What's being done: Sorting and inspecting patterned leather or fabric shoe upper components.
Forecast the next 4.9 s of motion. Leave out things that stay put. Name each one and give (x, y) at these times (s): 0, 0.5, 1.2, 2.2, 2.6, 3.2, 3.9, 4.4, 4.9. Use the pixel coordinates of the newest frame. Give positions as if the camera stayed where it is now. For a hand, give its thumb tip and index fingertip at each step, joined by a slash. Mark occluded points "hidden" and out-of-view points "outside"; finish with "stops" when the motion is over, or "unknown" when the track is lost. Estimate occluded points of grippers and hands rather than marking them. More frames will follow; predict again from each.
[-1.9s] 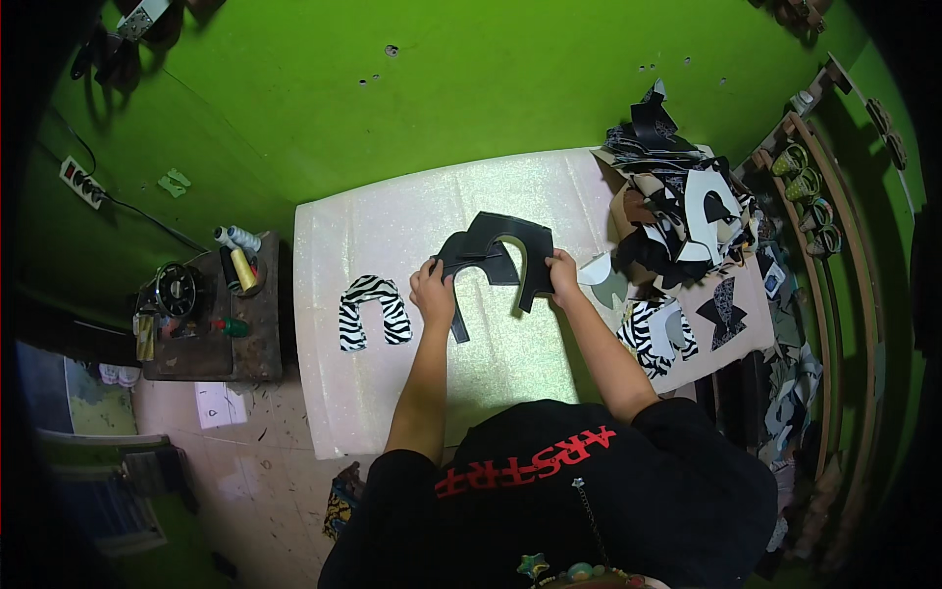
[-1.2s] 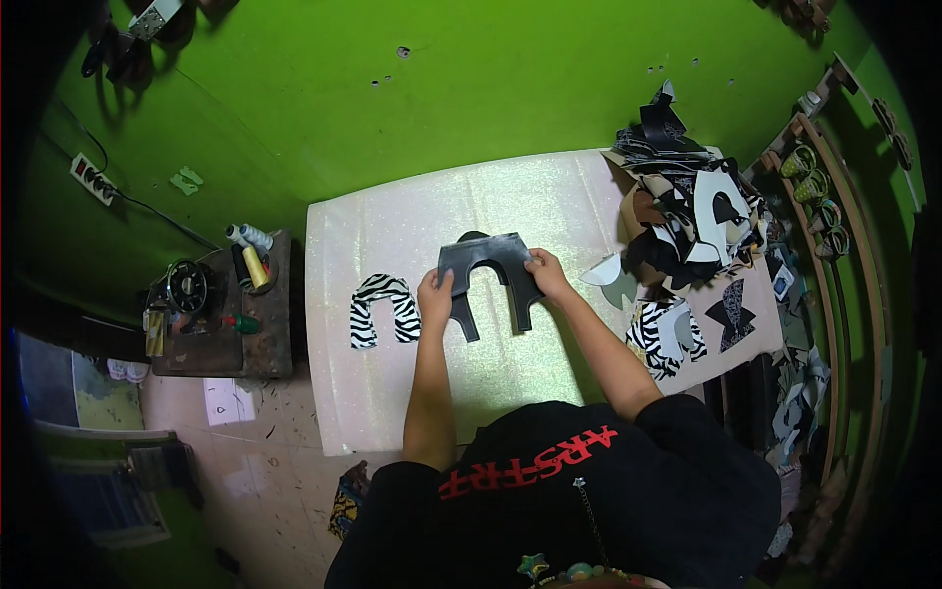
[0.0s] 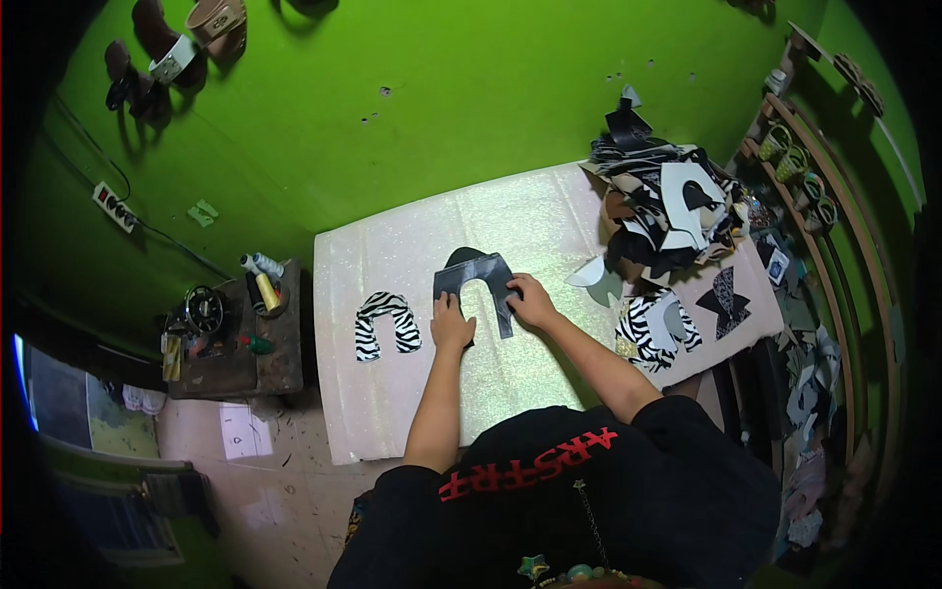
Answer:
black leather toe piece: (712, 300) (712, 300) (717, 301) (732, 298) (694, 264) (489, 273) (464, 265) stops
left hand: (473, 320)/(451, 295) (553, 292)/(549, 278) (684, 317)/(694, 303) (734, 290)/(727, 286) (669, 260)/(665, 260) (465, 292)/(461, 286) (446, 289)/(439, 285) (451, 294)/(451, 285) (471, 300)/(454, 281)
right hand: (510, 298)/(510, 286) (635, 298)/(630, 296) (710, 317)/(715, 306) (724, 313)/(736, 309) (720, 292)/(716, 280) (514, 271)/(517, 270) (489, 266)/(497, 262) (494, 271)/(494, 268) (514, 293)/(510, 280)

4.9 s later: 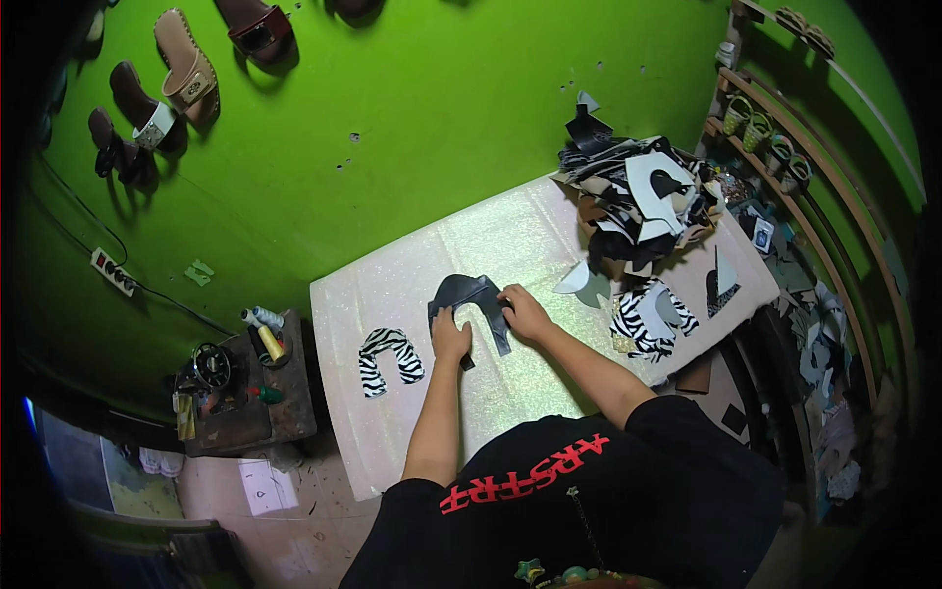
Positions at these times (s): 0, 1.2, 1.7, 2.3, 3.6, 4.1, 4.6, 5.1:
black U-shaped upper with white backing: (642, 181) (674, 163) (645, 104) (558, 232) (466, 294) stops
left hand: (468, 325)/(449, 308) (611, 249)/(609, 240) (603, 235)/(602, 229) (475, 268)/(489, 261) (444, 335)/(430, 323) (450, 337)/(433, 327) (506, 307)/(491, 292) (532, 290)/(519, 277)
right hand: (507, 311)/(502, 299) (681, 182)/(673, 181) (674, 177)/(682, 150) (582, 258)/(580, 240) (505, 299)/(509, 295) (505, 294)/(517, 276) (609, 202)/(621, 189) (613, 198)/(619, 191)

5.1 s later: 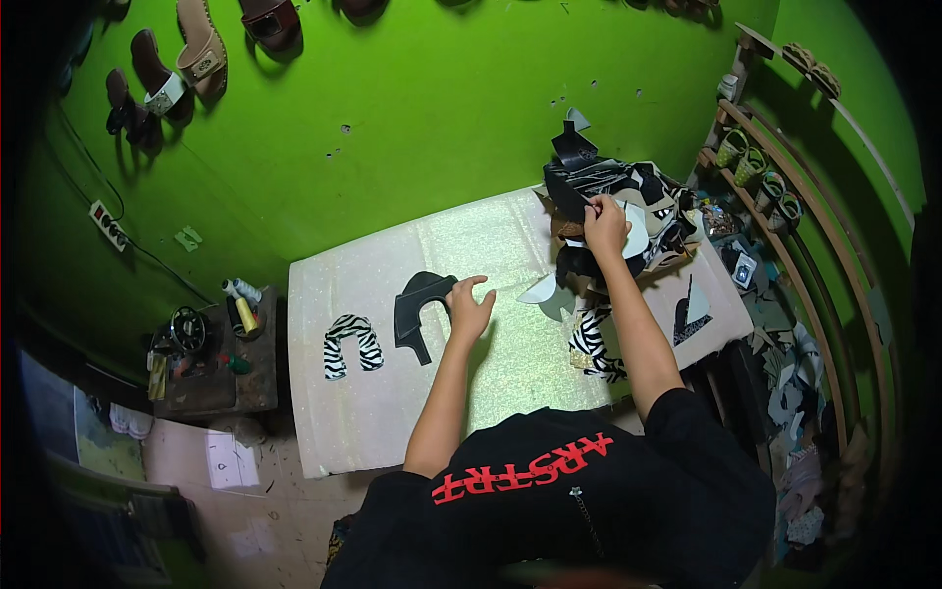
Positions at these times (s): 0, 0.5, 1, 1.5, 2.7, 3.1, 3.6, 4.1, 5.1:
black leather toe piece: (567, 193) (465, 268) (423, 289) stops
bunch of black and patterned uppers: (592, 169) (592, 169) (592, 169) (592, 169) (592, 169) (592, 169) (581, 174) (596, 174) (607, 186)
left hand: (494, 295)/(484, 281) (462, 301)/(459, 294) (402, 316)/(397, 306) (406, 312)/(403, 307) (444, 316)/(426, 300) (510, 275)/(499, 257) (567, 250)/(562, 234) (577, 200)/(571, 193) (595, 205)/(598, 197)
right hand: (586, 213)/(592, 207) (468, 296)/(477, 283) (450, 288)/(454, 287) (454, 288)/(459, 287) (490, 267)/(490, 260) (597, 185)/(598, 177) (607, 174)/(609, 164) (635, 185)/(634, 181) (677, 216)/(672, 223)

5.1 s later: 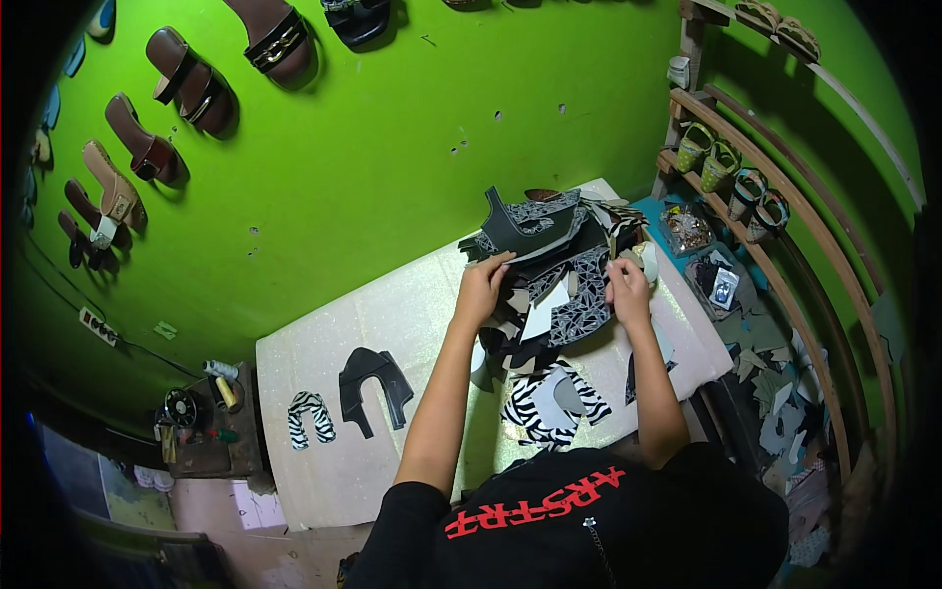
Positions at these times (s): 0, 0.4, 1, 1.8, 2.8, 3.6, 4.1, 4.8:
bunch of black and patterned uppers: (530, 236) (527, 237) (544, 247) stops
black and grey patterned U-shaped upper: (587, 292) (581, 293) (590, 288) (685, 274) (438, 340) (385, 385) (374, 377) (375, 367)
black U-shaped leather upper: (549, 234) (554, 237) (568, 247) (562, 279) stops
left hand: (507, 269)/(512, 257) (496, 281)/(501, 267) (533, 310)/(542, 272) (527, 321)/(544, 286) (399, 371)/(401, 365) (349, 405)/(342, 390) (348, 398)/(348, 391) (360, 396)/(351, 385)
right hand: (610, 266)/(608, 271) (593, 250)/(595, 265) (605, 256)/(602, 249) (705, 252)/(698, 245) (463, 361)/(467, 347) (374, 375)/(369, 368) (395, 387)/(397, 374) (398, 363)/(402, 350)

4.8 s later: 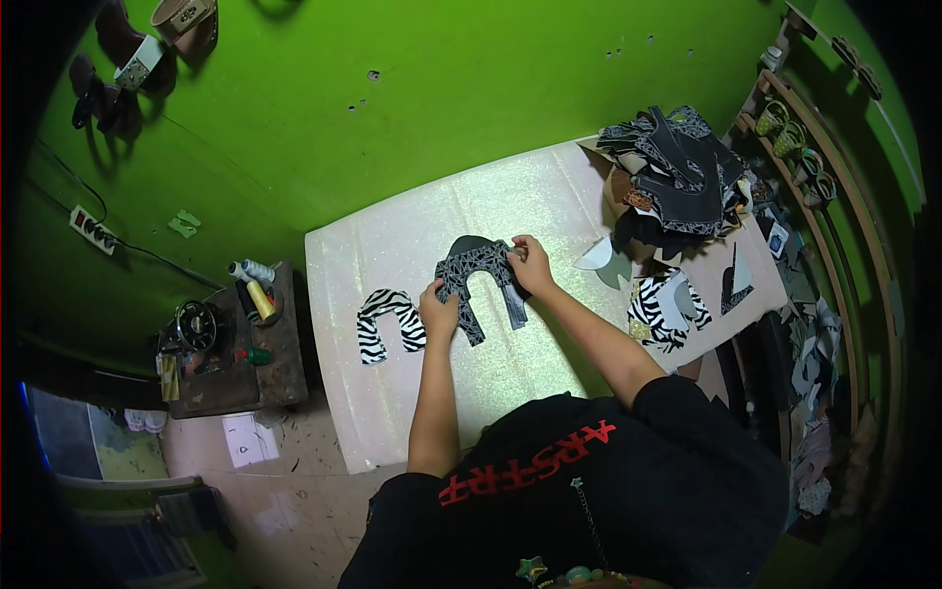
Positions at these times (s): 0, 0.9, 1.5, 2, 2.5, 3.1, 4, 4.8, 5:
patterned toe piece with pale backing: (740, 271) (740, 271) (738, 266) (727, 278) (698, 253) (511, 258) (472, 251) stops
left hand: (453, 295)/(439, 283) (648, 296)/(646, 282) (698, 301)/(698, 294) (715, 304)/(717, 276) (683, 270)/(679, 268) (488, 283)/(480, 279) (447, 278)/(440, 277) (454, 280)/(444, 277) (455, 281)/(451, 276)
right hand: (509, 256)/(514, 242) (713, 284)/(714, 278) (727, 284)/(748, 276) (717, 277)/(726, 267) (704, 257)/(709, 249) (549, 254)/(551, 255) (501, 257)/(509, 255) stops

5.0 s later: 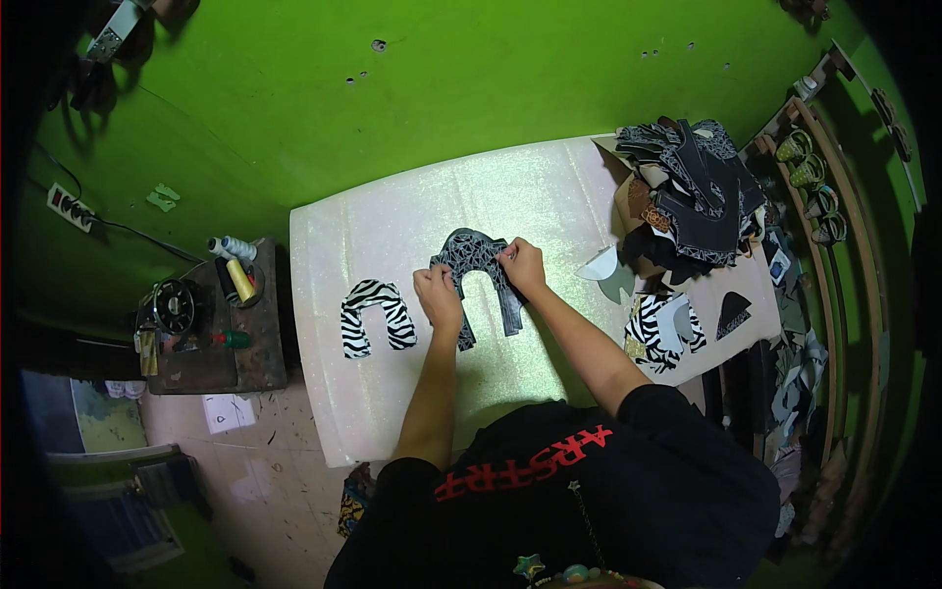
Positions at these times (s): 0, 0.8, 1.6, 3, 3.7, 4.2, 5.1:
black U-shaped leather upper: (714, 218) (714, 218) (717, 212) (699, 197) (624, 203) (491, 231) (473, 255)
left hand: (448, 276)/(444, 271) (492, 286)/(468, 261) (645, 274)/(639, 229) (678, 288)/(682, 250) (583, 231)/(576, 225) (452, 276)/(435, 263) (439, 304)/(427, 293)
right hand: (499, 256)/(509, 256) (527, 257)/(526, 255) (712, 234)/(734, 232) (708, 236)/(722, 225) (674, 211)/(680, 198) (528, 255)/(541, 239) (511, 279)/(516, 258)

